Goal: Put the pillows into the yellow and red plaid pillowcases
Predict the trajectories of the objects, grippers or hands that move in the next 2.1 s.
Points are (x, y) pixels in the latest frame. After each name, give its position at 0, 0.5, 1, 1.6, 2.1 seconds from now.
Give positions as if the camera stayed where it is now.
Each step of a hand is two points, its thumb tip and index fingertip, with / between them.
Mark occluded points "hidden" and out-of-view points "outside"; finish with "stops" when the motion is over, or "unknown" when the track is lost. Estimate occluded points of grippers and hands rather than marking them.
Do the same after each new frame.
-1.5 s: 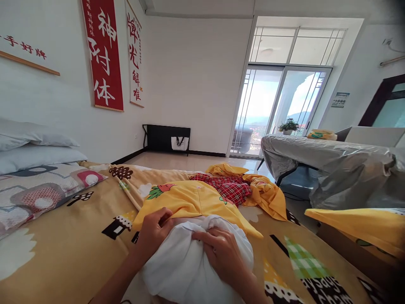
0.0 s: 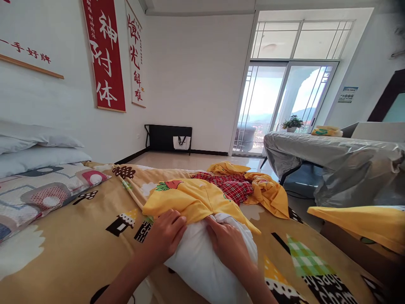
white pillow: (202, 258) (203, 252) (205, 240) (219, 261) (225, 244)
yellow pillowcase with carrot print: (195, 199) (197, 198) (195, 200) (195, 207) (190, 207)
left hand: (183, 226)/(186, 226) (168, 230)/(171, 223) (169, 226)/(171, 225) (186, 248)/(186, 266) (181, 242)/(188, 241)
right hand: (210, 227)/(203, 222) (213, 224)/(206, 213) (184, 279)/(181, 234) (208, 229)/(205, 232) (193, 249)/(190, 245)

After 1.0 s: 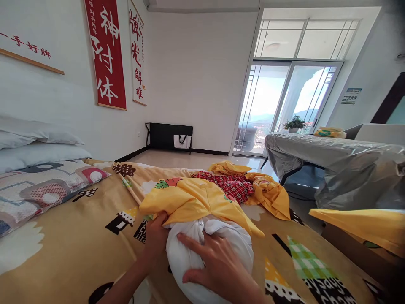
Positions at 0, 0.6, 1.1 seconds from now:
white pillow: (206, 241) (219, 262) (227, 245)
yellow pillowcase with carrot print: (196, 199) (196, 206) (191, 206)
left hand: (170, 225)/(171, 224) (187, 248)/(186, 266) (182, 242)/(189, 241)
right hand: (184, 280)/(181, 234) (209, 229)/(206, 231) (194, 249)/(191, 245)

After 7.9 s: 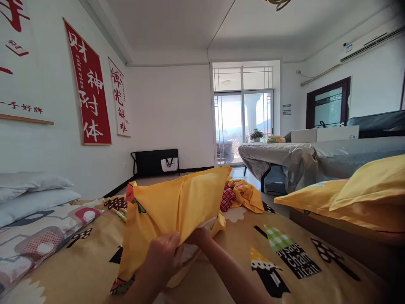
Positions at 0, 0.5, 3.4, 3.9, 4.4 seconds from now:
white pillow: (181, 251) (177, 253) (181, 208) (178, 169) (179, 194)
yellow pillowcase with carrot print: (174, 211) (169, 212) (188, 251) (185, 210) (184, 241)
left hand: (174, 239)/(177, 248) (128, 266)/(132, 268) (136, 234)/(133, 237) (132, 187)/(127, 189) (122, 206)/(120, 207)

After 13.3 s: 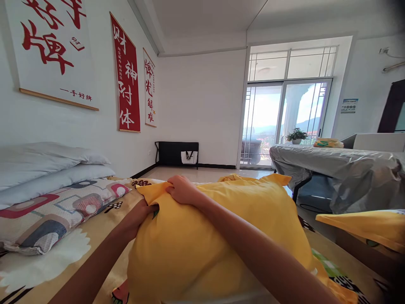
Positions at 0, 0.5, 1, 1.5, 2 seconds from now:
left hand: (166, 205)/(166, 196) (160, 198)/(156, 194) (172, 215)/(169, 208) (163, 201)/(161, 199) (168, 221)/(166, 216)
right hand: (168, 190)/(171, 194) (165, 197)/(174, 198) (164, 194)/(170, 198) (179, 188)/(190, 196) (179, 183)/(190, 193)

